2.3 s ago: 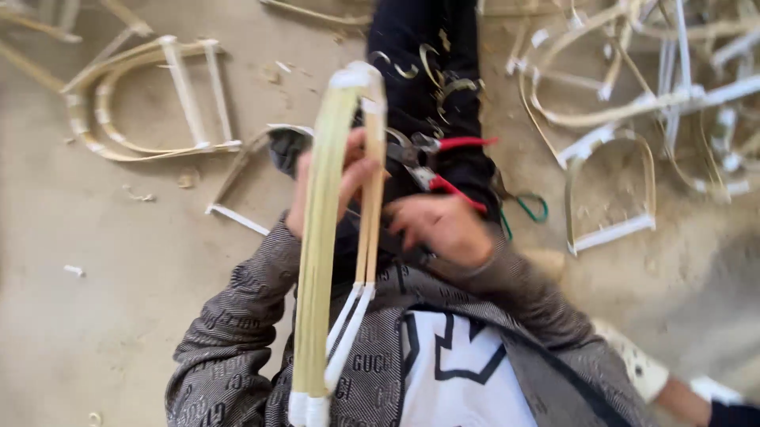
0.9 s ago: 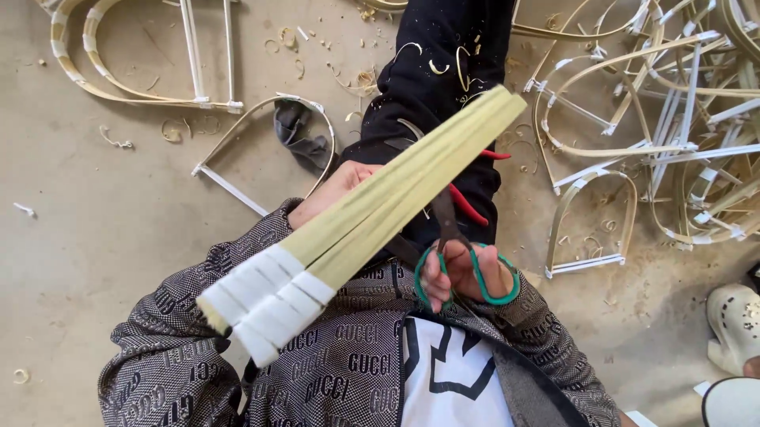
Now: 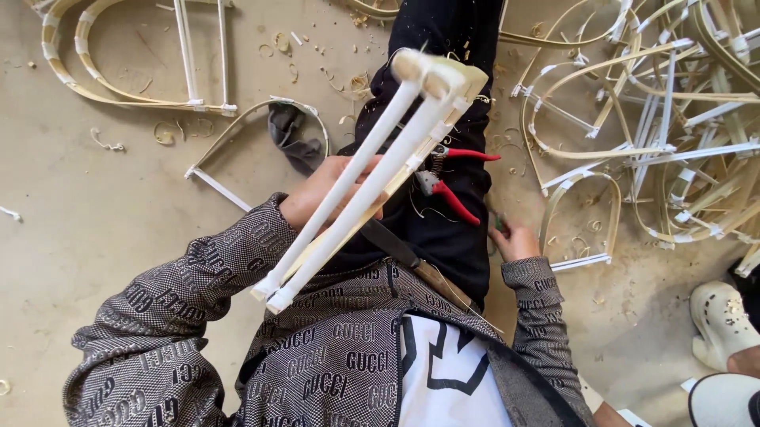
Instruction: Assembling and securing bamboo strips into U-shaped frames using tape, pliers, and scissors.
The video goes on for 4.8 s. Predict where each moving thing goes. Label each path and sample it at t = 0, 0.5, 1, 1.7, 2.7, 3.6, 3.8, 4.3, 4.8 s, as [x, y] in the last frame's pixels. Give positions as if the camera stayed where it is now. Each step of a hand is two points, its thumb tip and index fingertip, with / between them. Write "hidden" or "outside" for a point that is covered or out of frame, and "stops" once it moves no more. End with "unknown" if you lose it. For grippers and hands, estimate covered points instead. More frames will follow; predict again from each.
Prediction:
U-shaped bamboo frame with white taped crossbars: [374, 184] [419, 123] [472, 96] [411, 103] [400, 165] [395, 297] [393, 295] [393, 281] [385, 295]
green-handled scissors: [496, 225] [515, 236] stops
left hand: [380, 193]/[395, 172] [395, 201]/[418, 192] [424, 190]/[448, 155] [312, 72]/[297, 11] [349, 78]/[350, 29] [428, 183]/[449, 135] [435, 190]/[455, 144] [435, 181]/[456, 133] [436, 187]/[467, 155]
right hand: [494, 225]/[504, 216] [486, 126]/[478, 113] [457, 142]/[442, 140] [428, 229]/[441, 216] [362, 311]/[385, 286] [425, 175]/[476, 143] [432, 169]/[476, 154] [438, 171]/[489, 149] [439, 187]/[487, 174]

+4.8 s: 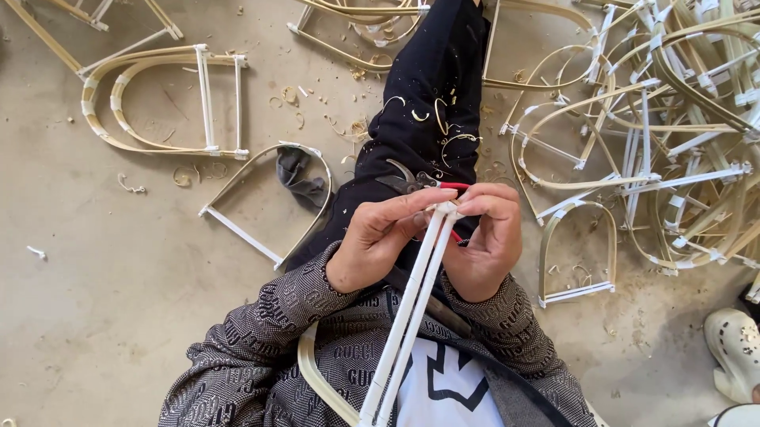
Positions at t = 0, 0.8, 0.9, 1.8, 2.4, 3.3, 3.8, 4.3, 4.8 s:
U-shaped bamboo frame with white taped crossbars: [382, 318] [389, 324] [389, 324] [376, 303] [376, 307] [373, 311] [374, 312] [369, 313] [362, 320]
left hand: [424, 219]/[449, 190] [429, 224]/[454, 195] [430, 229]/[457, 198] [417, 221]/[443, 189] [436, 243]/[450, 229] [442, 258]/[464, 252] [437, 255]/[462, 252] [440, 254]/[463, 248] [447, 261]/[468, 254]
right hand: [427, 219]/[467, 206] [435, 224]/[463, 218] [439, 225]/[465, 222] [452, 246]/[464, 212] [457, 259]/[466, 241] [468, 278]/[485, 263] [463, 275]/[488, 271] [470, 270]/[481, 259] [484, 266]/[476, 248]

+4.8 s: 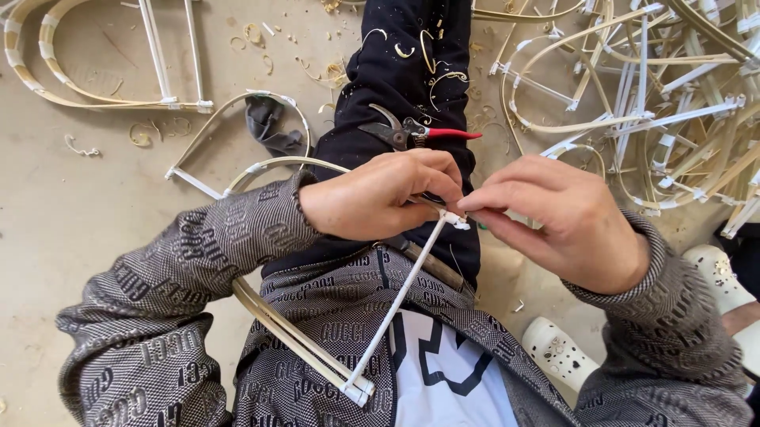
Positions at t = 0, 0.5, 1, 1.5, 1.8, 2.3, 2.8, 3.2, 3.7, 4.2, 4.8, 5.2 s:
U-shaped bamboo frame with white taped crossbars: [344, 285] [338, 305] [335, 324] [337, 343] [340, 339] [344, 342] [347, 342] [348, 348] [354, 341] [355, 341] [362, 312] [358, 321]
left hand: [438, 215]/[462, 207] [433, 237]/[452, 226] [421, 250]/[434, 242] [403, 259]/[418, 264] [407, 257]/[420, 262] [409, 261]/[420, 265] [412, 255]/[421, 257] [413, 263]/[415, 264] [417, 252]/[429, 247] [417, 255]/[427, 253] [410, 207]/[426, 194] [408, 209]/[428, 194]
right hand: [480, 221]/[472, 201] [474, 250]/[469, 233] [451, 236]/[440, 218] [431, 256]/[423, 240] [431, 247]/[424, 235] [426, 252]/[424, 247] [434, 204]/[434, 202] [426, 259]/[429, 250] [418, 226]/[419, 221] [425, 242]/[427, 235] [428, 209]/[440, 198] [432, 222]/[445, 199]

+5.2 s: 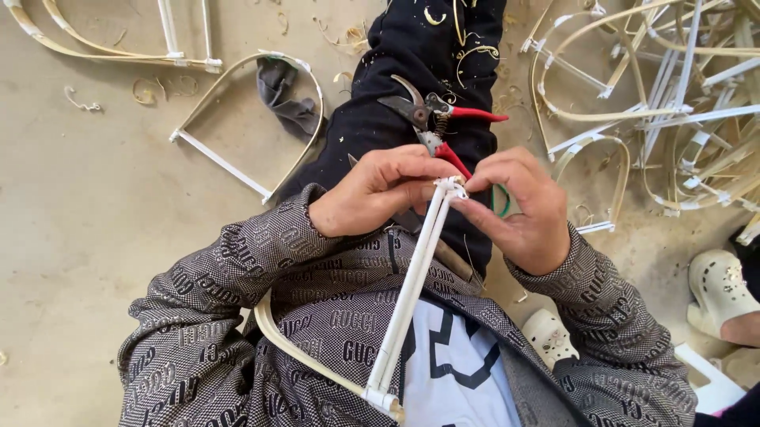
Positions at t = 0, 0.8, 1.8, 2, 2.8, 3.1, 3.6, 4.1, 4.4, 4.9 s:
U-shaped bamboo frame with white taped crossbars: [370, 299] [374, 314] [374, 311] [370, 310] [394, 253] [395, 269] [378, 292] [364, 324] [338, 234] [359, 250]
left hand: [435, 189]/[458, 175] [438, 207]/[460, 195] [442, 227]/[451, 226] [436, 226]/[439, 232] [437, 154]/[458, 133] [444, 162]/[467, 143] [441, 191]/[458, 185] [434, 239]/[450, 238] [368, 141]/[389, 133] [419, 156]/[430, 147]
right hand: [458, 205]/[477, 182] [465, 215]/[470, 204] [447, 186]/[450, 177] [449, 206]/[444, 193] [440, 133]/[482, 118] [450, 138]/[496, 129] [479, 191]/[472, 151] [442, 203]/[446, 204] [551, 81]/[542, 88] [490, 198]/[503, 190]

